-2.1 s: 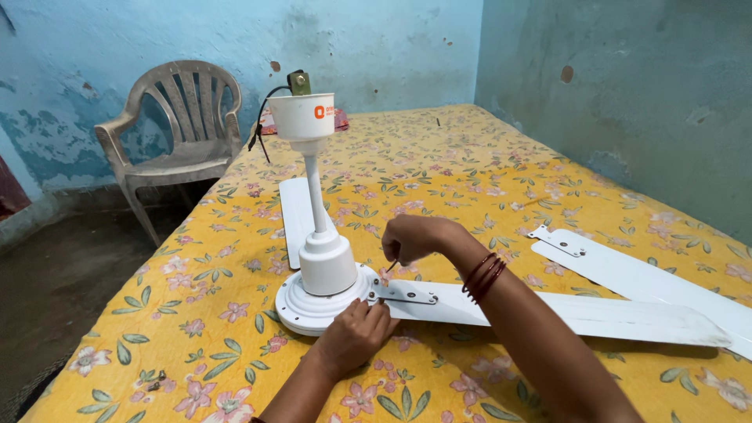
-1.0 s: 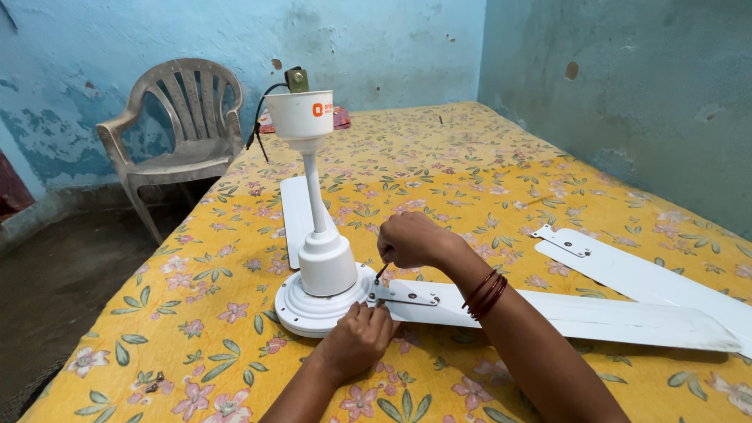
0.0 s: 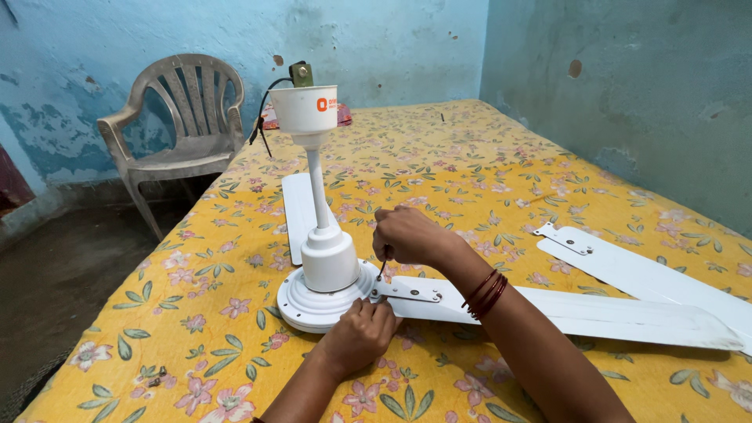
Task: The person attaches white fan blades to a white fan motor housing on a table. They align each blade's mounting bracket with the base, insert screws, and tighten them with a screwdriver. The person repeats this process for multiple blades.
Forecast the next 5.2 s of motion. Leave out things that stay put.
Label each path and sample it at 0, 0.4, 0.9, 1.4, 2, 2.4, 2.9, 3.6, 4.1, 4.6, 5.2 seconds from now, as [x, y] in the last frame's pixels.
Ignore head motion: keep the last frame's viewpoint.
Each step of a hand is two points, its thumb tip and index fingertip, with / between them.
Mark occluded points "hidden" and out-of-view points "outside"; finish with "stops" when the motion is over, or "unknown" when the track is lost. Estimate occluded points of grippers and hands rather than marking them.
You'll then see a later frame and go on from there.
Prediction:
right hand: [394, 252]/[390, 258] [390, 252]/[390, 256] [393, 253]/[392, 255] [394, 249]/[395, 253] [393, 244]/[395, 248] [396, 246]/[396, 249] [400, 247]/[402, 249] [401, 254]/[410, 250] [402, 252]/[401, 251] stops

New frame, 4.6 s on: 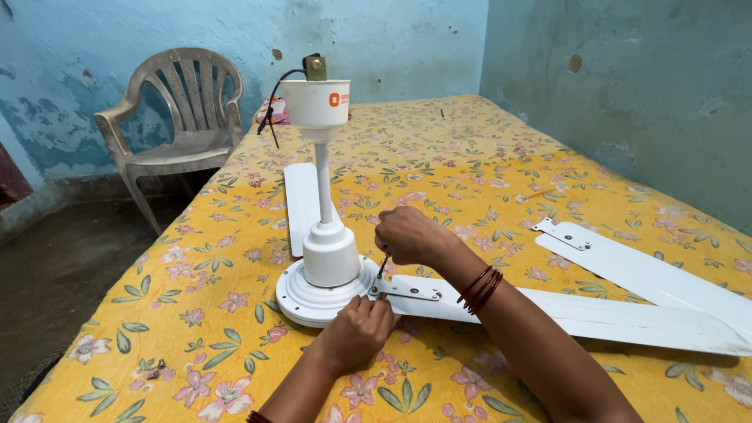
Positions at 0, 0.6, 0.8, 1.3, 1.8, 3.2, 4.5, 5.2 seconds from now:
right hand: [399, 248]/[402, 249] [398, 254]/[400, 251] [388, 252]/[390, 251] [398, 250]/[401, 247] [396, 252]/[398, 253] [390, 249]/[397, 242] [381, 259]/[392, 243] [395, 248]/[399, 243]

